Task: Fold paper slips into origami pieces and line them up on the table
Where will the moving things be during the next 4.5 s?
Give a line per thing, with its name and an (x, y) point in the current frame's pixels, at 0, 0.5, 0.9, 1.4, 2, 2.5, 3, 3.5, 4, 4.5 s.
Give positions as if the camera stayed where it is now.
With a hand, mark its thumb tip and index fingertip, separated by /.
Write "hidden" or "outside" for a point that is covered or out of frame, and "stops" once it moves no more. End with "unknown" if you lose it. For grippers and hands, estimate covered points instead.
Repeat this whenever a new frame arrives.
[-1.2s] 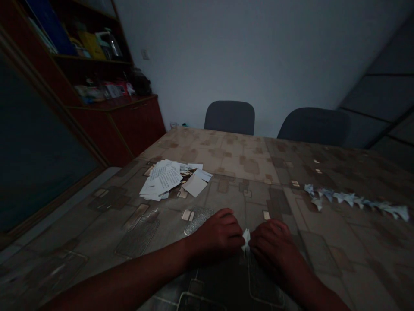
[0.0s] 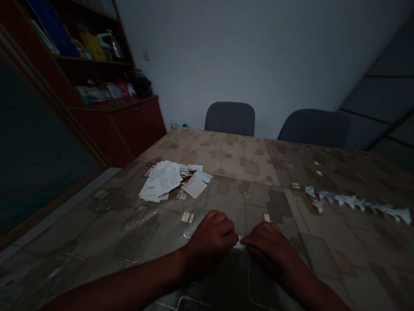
folded white paper origami piece: (240, 244) (241, 251) (236, 247) (241, 237) (242, 238) (247, 239) (245, 239) (243, 237) (245, 242) (245, 243)
left hand: (236, 238)/(232, 241) (235, 244)/(228, 250) (232, 246)/(228, 250) (233, 245)/(236, 245) (232, 245)/(236, 245) (240, 238)/(243, 237) (244, 244)/(246, 233) (242, 242)/(243, 235) (246, 238)/(243, 242) (244, 240)/(242, 246)

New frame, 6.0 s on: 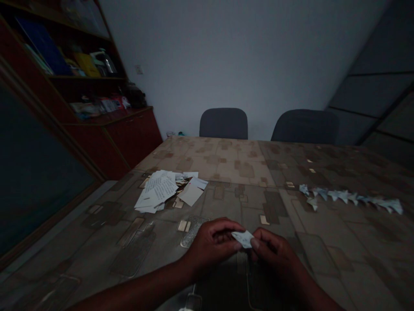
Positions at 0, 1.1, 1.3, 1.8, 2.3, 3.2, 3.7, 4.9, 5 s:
left hand: (243, 246)/(244, 233) (238, 242)/(241, 235) (239, 242)/(241, 237) (239, 243)/(242, 241) (238, 241)/(235, 241) (241, 239)/(235, 246) (243, 245)/(238, 251) (241, 242)/(235, 248) (241, 241)/(234, 248)
right hand: (249, 237)/(256, 256) (254, 246)/(250, 236) (254, 249)/(248, 242) (253, 246)/(249, 248) (250, 241)/(250, 244) (250, 244)/(248, 244) (248, 245)/(249, 250) (246, 239)/(251, 250) (247, 237)/(252, 251)

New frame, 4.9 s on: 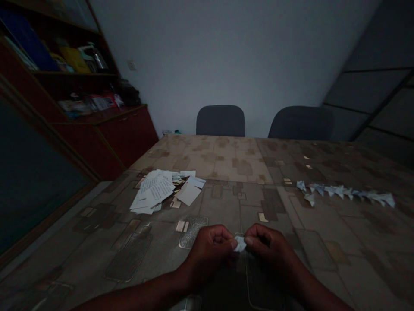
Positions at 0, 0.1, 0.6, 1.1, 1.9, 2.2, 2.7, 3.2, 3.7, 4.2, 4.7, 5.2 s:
folded white paper origami piece: (240, 244) (240, 244) (241, 247) (238, 243) (242, 242) (242, 244) (245, 235) (243, 236) (242, 241) (241, 232) (240, 230) (241, 234)
left hand: (241, 240)/(234, 247) (240, 239)/(234, 247) (239, 244)/(235, 252) (237, 241)/(233, 250) (237, 242)/(234, 247) (243, 244)/(239, 246) (239, 233)/(236, 236) (238, 238)/(233, 236) (240, 239)/(235, 241) (233, 227)/(229, 229) (236, 228)/(231, 225) (236, 233)/(234, 231)
right hand: (245, 238)/(250, 248) (246, 235)/(252, 249) (246, 245)/(247, 254) (247, 239)/(247, 244) (252, 237)/(256, 249) (248, 240)/(252, 249) (255, 233)/(260, 246) (252, 236)/(254, 246) (248, 238)/(249, 246) (252, 233)/(255, 241) (251, 238)/(251, 240) (250, 238)/(249, 240)

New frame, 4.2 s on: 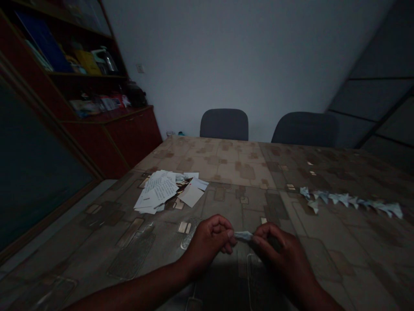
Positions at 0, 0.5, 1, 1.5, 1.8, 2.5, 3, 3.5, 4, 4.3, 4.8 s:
left hand: (236, 230)/(231, 233) (239, 232)/(234, 228) (239, 236)/(236, 235) (237, 237)/(236, 237) (237, 239)/(237, 238) (239, 244)/(238, 244) (239, 245)/(237, 243) (239, 241)/(237, 243) (238, 241)/(233, 237) (243, 244)/(240, 235) (240, 236)/(236, 243)
right hand: (254, 237)/(257, 246) (253, 242)/(254, 245) (253, 242)/(252, 245) (252, 244)/(249, 244) (251, 245)/(248, 244) (252, 243)/(249, 248) (250, 243)/(249, 248) (249, 242)/(248, 248) (249, 242)/(249, 249) (250, 244)/(249, 249) (253, 239)/(254, 244)

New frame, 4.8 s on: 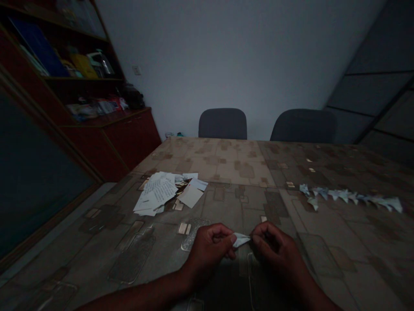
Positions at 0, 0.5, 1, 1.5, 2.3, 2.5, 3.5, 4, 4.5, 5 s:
folded white paper origami piece: (240, 240) (242, 246) (242, 244) (241, 247) (243, 244) (243, 240) (240, 239) (242, 249) (244, 244) (248, 244)
left hand: (240, 236)/(236, 243) (236, 243)/(239, 251) (237, 240)/(236, 248) (236, 245)/(238, 254) (243, 240)/(237, 248) (241, 237)/(235, 246) (240, 236)/(233, 245) (242, 248)/(237, 255) (243, 243)/(241, 249) (239, 232)/(241, 239)
right hand: (253, 238)/(254, 243) (248, 242)/(250, 250) (250, 237)/(252, 247) (246, 244)/(247, 249) (247, 240)/(250, 249) (251, 233)/(254, 246) (250, 237)/(249, 246) (245, 245)/(247, 252) (248, 240)/(252, 249) (254, 236)/(255, 244)

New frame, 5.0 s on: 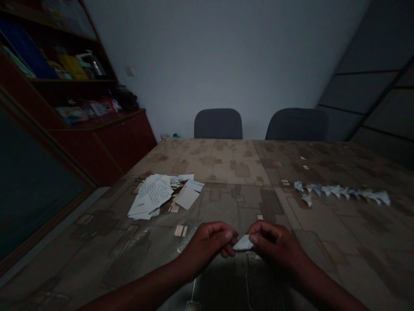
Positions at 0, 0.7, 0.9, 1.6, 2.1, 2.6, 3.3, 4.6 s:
folded white paper origami piece: (244, 244) (241, 244) (239, 246) (236, 241) (236, 244) (236, 246) (235, 247) (239, 245)
left hand: (234, 232)/(237, 239) (242, 247)/(235, 245) (241, 243)/(233, 244) (237, 233)/(231, 241) (237, 233)/(232, 245) (238, 236)/(232, 243) (237, 236)/(230, 242) (238, 249)/(238, 243)
right hand: (250, 235)/(251, 243) (243, 243)/(244, 233) (243, 244)/(244, 234) (247, 242)/(243, 244) (245, 245)/(237, 246) (244, 248)/(239, 251) (243, 248)/(239, 250) (242, 240)/(243, 242)

